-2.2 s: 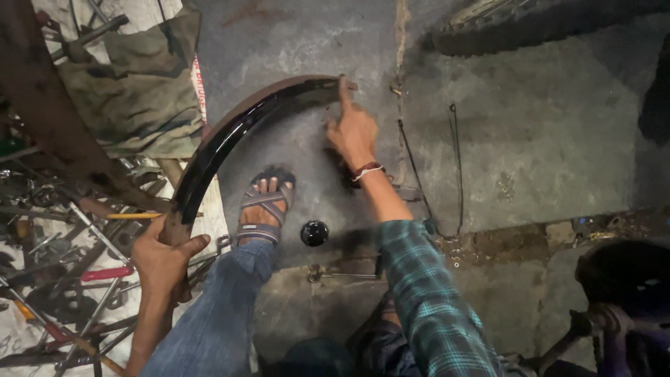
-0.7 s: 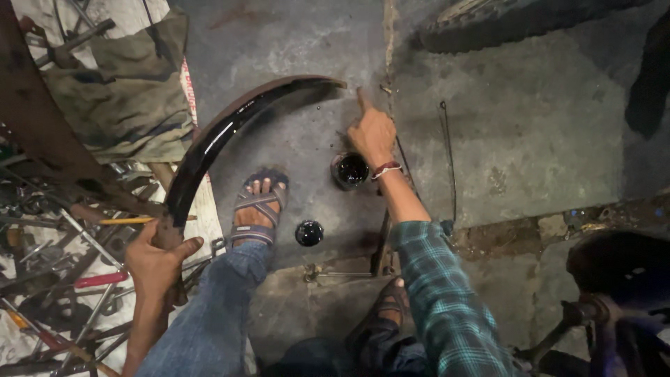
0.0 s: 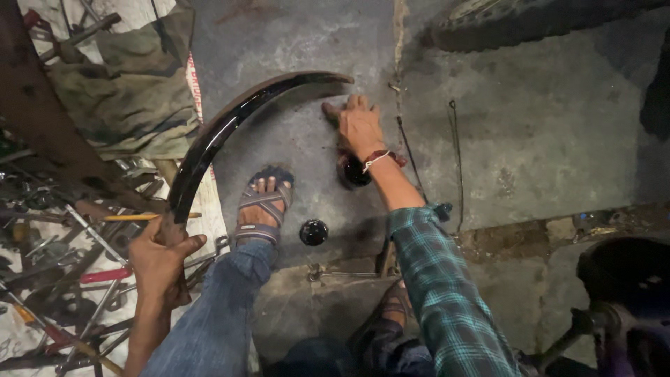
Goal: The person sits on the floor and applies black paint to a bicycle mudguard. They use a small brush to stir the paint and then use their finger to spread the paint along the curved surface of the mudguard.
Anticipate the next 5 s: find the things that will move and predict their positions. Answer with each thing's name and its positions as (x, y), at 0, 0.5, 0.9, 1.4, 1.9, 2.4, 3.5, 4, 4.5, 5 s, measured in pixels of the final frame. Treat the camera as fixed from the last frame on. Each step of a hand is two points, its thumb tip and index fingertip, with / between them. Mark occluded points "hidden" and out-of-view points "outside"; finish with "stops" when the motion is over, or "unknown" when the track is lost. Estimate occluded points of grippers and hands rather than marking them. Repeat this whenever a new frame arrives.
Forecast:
right hand: (345, 118)/(325, 104) (354, 115)/(336, 90) (328, 122)/(316, 78) (320, 131)/(311, 82) (327, 131)/(325, 77) (316, 139)/(303, 90) (311, 133)/(299, 80) (306, 137)/(295, 86) (348, 124)/(347, 75) (357, 123)/(359, 74)

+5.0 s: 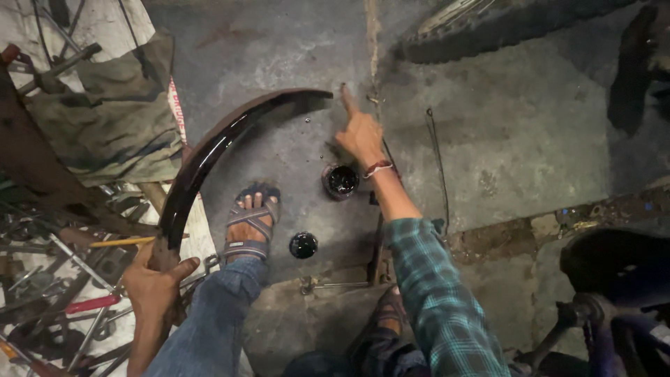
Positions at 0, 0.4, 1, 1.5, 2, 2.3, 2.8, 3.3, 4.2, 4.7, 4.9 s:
curved bicycle mudguard, partly painted black: (220, 137) (221, 134) (217, 132) (217, 133) (216, 134) (217, 129) (213, 143) stops
left hand: (196, 260)/(175, 241) (198, 261)/(178, 243) (199, 262)/(186, 242) (201, 259)/(188, 242) (202, 261)/(187, 241) (201, 261)/(183, 242) (200, 259)/(185, 244) (200, 259)/(183, 241) (199, 262)/(185, 253) (199, 263)/(185, 245) (201, 263)/(188, 248)
right hand: (339, 132)/(338, 85) (336, 135)/(336, 83) (315, 139)/(316, 83) (298, 152)/(293, 95) (329, 128)/(333, 80) (339, 121)/(339, 79) (296, 155)/(299, 103) (261, 177)/(242, 133) (265, 158)/(260, 111) (240, 200)/(211, 166) (243, 188)/(224, 154)

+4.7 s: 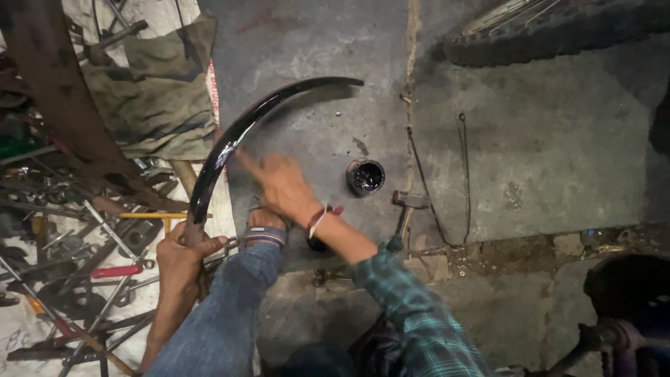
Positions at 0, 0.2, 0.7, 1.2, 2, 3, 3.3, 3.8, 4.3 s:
curved bicycle mudguard, partly painted black: (240, 127) (242, 124) (239, 126) (239, 124) (240, 124) (241, 124) (261, 161) (234, 139) (224, 132)
left hand: (222, 240)/(210, 221) (224, 240)/(212, 224) (223, 238)/(209, 227) (222, 238)/(210, 225) (223, 240)/(210, 226) (221, 241)/(206, 218) (210, 249)/(180, 218) (177, 229)/(147, 206) (181, 230)/(146, 209)
right hand: (266, 183)/(242, 146) (270, 171)/(256, 135) (273, 154)/(276, 105) (284, 145)/(300, 98) (287, 144)/(275, 103) (362, 121)/(388, 92) (394, 131)/(412, 112) (385, 173)/(404, 149) (352, 195)/(369, 173)

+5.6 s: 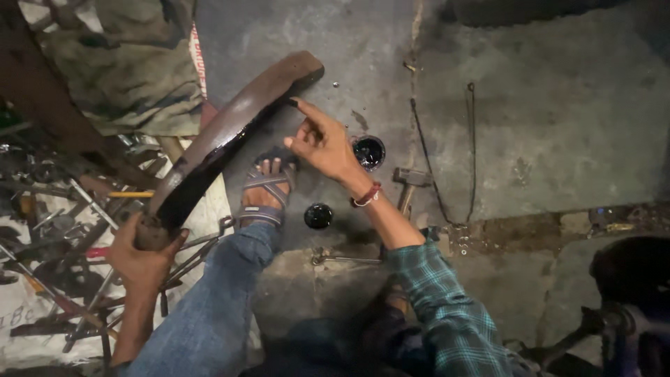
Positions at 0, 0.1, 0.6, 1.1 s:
right hand: (288, 143)/(295, 101) (286, 143)/(289, 100) (297, 117)/(306, 80) (305, 119)/(310, 80)

